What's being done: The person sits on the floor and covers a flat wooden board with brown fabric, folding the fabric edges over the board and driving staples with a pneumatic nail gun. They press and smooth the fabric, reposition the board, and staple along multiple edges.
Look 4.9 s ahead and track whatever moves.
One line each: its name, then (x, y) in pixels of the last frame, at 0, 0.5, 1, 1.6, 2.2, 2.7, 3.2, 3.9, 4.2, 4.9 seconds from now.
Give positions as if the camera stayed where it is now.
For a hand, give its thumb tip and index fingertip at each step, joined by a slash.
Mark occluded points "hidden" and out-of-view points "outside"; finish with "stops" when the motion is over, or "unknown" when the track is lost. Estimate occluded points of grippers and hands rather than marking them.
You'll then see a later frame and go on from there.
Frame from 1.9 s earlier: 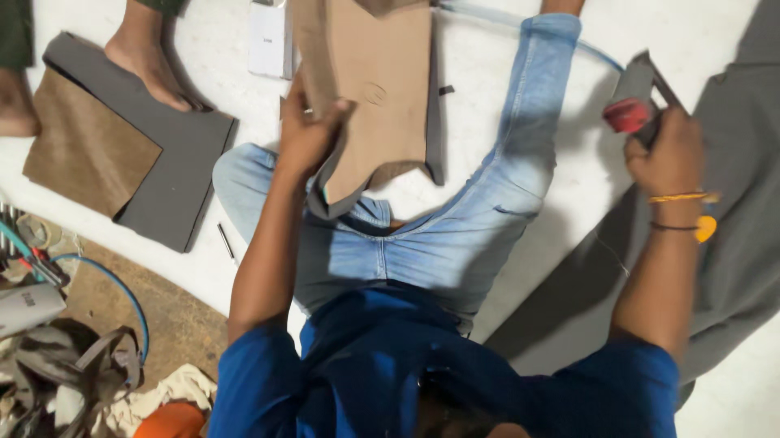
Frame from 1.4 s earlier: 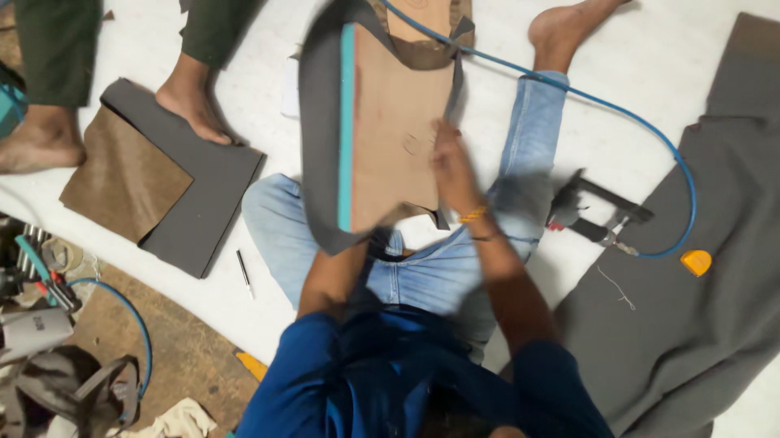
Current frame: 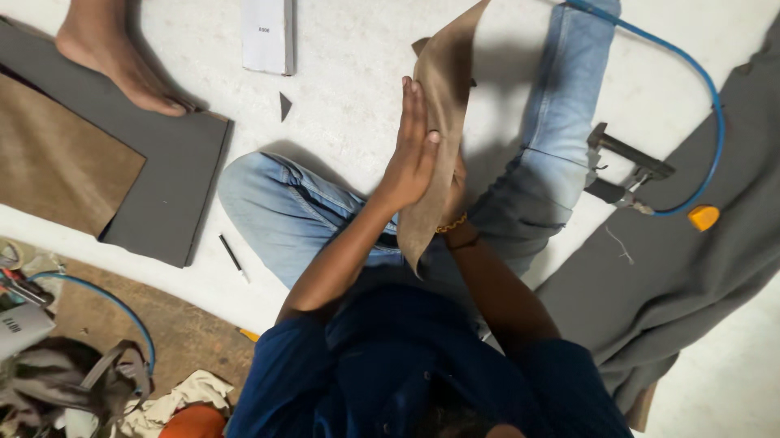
wooden board covered with brown fabric: (444, 134) (453, 133) (444, 136) (442, 135) (431, 130) (431, 141) (400, 129) (374, 54) (350, 58) (340, 72)
grey and red pneumatic staple gun with blue hose: (619, 173) (619, 173) (619, 173) (619, 173) (619, 173) (619, 173) (619, 173) (629, 138) (631, 76) (402, 64)
left hand: (435, 132)/(417, 86) (459, 127)/(442, 72) (411, 104)/(411, 74) (427, 104)/(426, 59) (405, 94)/(404, 49) (449, 124)/(451, 70) (388, 137)/(402, 82) (357, 59)/outside (325, 50)/outside (326, 59)/outside
right hand: (444, 151)/(438, 122) (466, 126)/(459, 124) (472, 127)/(456, 124) (469, 120)/(453, 116) (451, 113)/(436, 110) (444, 119)/(429, 107) (551, 141)/(563, 128) (611, 159)/(626, 152) (639, 59)/(653, 50) (405, 96)/(404, 86)

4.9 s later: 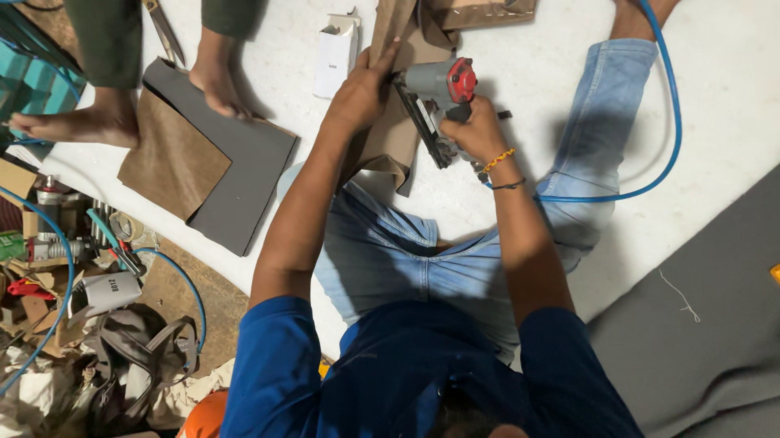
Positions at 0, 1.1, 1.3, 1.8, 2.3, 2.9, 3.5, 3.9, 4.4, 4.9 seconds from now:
wooden board covered with brown fabric: (390, 103) (419, 128) (414, 134) (417, 137) (448, 147) (457, 173) (436, 172) (437, 156) (426, 160) (426, 160)
grey and red pneumatic staple gun with blue hose: (441, 97) (491, 103) (509, 100) stops
left hand: (380, 93)/(399, 34) (424, 141)/(385, 93) (424, 139)/(392, 94) (431, 153)/(398, 98) (449, 113)/(441, 77) (484, 124)/(491, 127) (439, 142)/(428, 90) (448, 155)/(420, 91) (436, 153)/(409, 81) (417, 92)/(422, 71)
right hand: (443, 125)/(444, 117) (479, 116)/(476, 100) (455, 96)/(450, 101) (444, 72)/(437, 81) (498, 44)/(481, 55) (540, 142)/(533, 146) (475, 106)/(462, 107) (476, 68)/(457, 73) (467, 62)/(457, 82) (462, 66)/(448, 73)

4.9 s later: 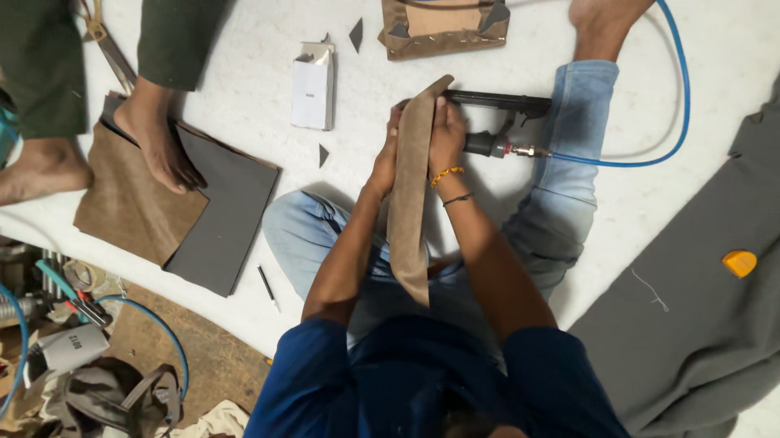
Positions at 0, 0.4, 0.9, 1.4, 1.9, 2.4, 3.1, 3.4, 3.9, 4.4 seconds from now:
wooden board covered with brown fabric: (411, 183) (408, 199) (399, 197) (401, 193) (395, 200) (384, 181) (372, 182) stops
grey and red pneumatic staple gun with blue hose: (490, 124) (490, 124) (490, 124) (490, 124) (490, 124) (480, 123) (430, 106) (425, 111) (426, 107) (423, 118)
left hand: (399, 118)/(400, 95) (442, 141)/(445, 95) (402, 113)/(408, 82) (379, 116)/(385, 97) (411, 139)/(407, 93) (387, 134)/(383, 93) (366, 133)/(365, 108) (365, 136)/(366, 117) (361, 137)/(366, 113) (360, 140)/(367, 125)
right hand: (442, 91)/(426, 97) (439, 118)/(432, 101) (432, 114)/(417, 116) (430, 104)/(414, 107) (420, 102)/(406, 112) (448, 144)/(462, 127) (436, 128)/(438, 114) (433, 137)/(433, 123) (433, 134)/(435, 122) (436, 137)/(440, 126)

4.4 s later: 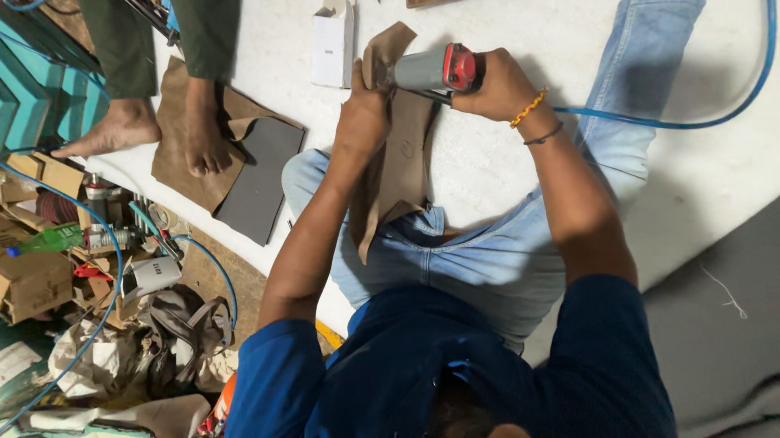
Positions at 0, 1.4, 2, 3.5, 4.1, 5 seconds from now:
wooden board covered with brown fabric: (395, 146) (413, 143) (406, 136) (390, 139) (389, 130) (441, 139)
grey and red pneumatic staple gun with blue hose: (439, 72) (508, 92) (508, 92) (442, 94) (479, 76) (482, 101)
left hand: (383, 99)/(391, 83) (400, 87)/(402, 53) (401, 133)/(403, 81) (378, 123)/(347, 71) (386, 146)/(347, 98) (409, 138)/(419, 105)
right hand: (460, 94)/(466, 81) (434, 73)/(427, 73) (436, 85)/(448, 88) (456, 118)/(458, 101) (482, 97)/(484, 72) (461, 142)/(442, 147)

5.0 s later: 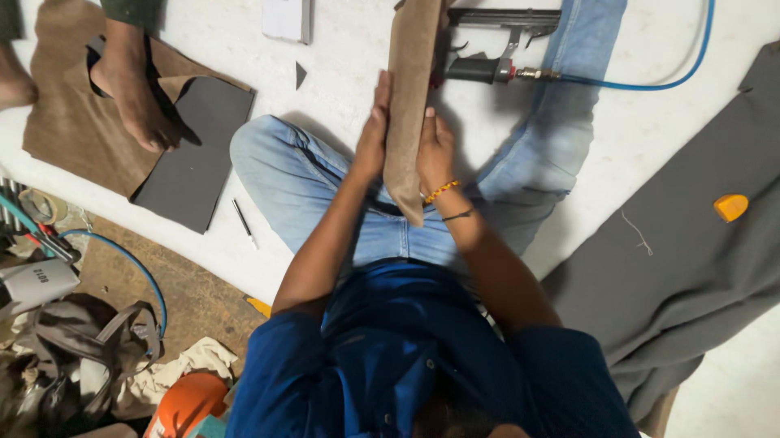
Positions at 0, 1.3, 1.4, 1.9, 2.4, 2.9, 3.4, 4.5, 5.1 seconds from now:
wooden board covered with brown fabric: (409, 103) (399, 125) (396, 117) (385, 119) (388, 121) (370, 99) (368, 77) (356, 83) (361, 85)
grey and red pneumatic staple gun with blue hose: (487, 46) (487, 46) (487, 46) (487, 46) (487, 46) (487, 46) (454, 36) (410, 103) (394, 127)
left hand: (380, 100)/(385, 67) (403, 138)/(393, 94) (402, 138)/(396, 92) (369, 130)/(357, 92) (387, 110)/(375, 67) (361, 153)/(364, 99) (347, 138)/(354, 90) (341, 139)/(339, 93) (336, 133)/(286, 83)
right hand: (430, 108)/(409, 113) (416, 123)/(402, 131) (409, 119)/(399, 122) (403, 105)/(395, 116) (398, 116)/(389, 121) (385, 96)/(391, 98) (460, 65)/(469, 32) (417, 123)/(423, 112) (399, 143)/(403, 121)

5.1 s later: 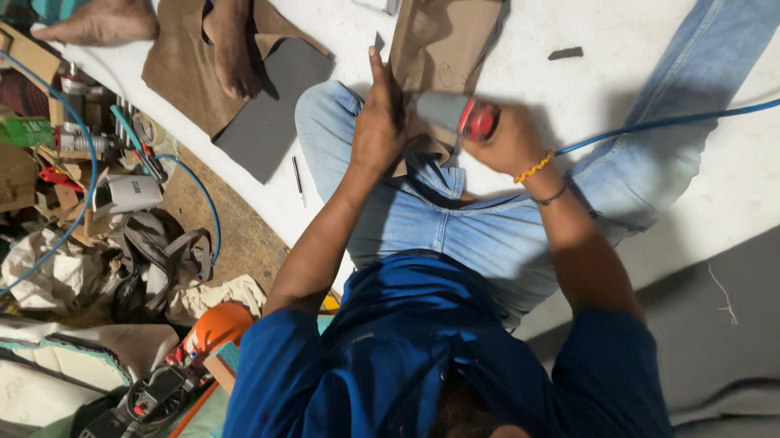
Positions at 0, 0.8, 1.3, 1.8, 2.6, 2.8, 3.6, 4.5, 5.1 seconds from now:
wooden board covered with brown fabric: (439, 67) (482, 36) (481, 54) (475, 50) (470, 47) (474, 51) (450, 8) outside outside
grey and red pneumatic staple gun with blue hose: (461, 116) (568, 45) (568, 45) (568, 45) (568, 45) (568, 45) (530, 50) (482, 69) (487, 39)
left hand: (405, 112)/(365, 53) (504, 40)/outside (495, 48)/outside (449, 28)/(472, 12) (468, 96)/(437, 58) (469, 90)/(442, 54) (418, 42)/(402, 5) (423, 39)/outside (419, 44)/(414, 10)
right hand: (465, 134)/(475, 112) (493, 65)/(476, 72) (502, 77)/(502, 80) (485, 80)/(481, 83) (484, 74)/(476, 78) (485, 73)/(478, 77) (530, 84)/(551, 48) (470, 105)/(488, 103) (475, 80)/(499, 42)

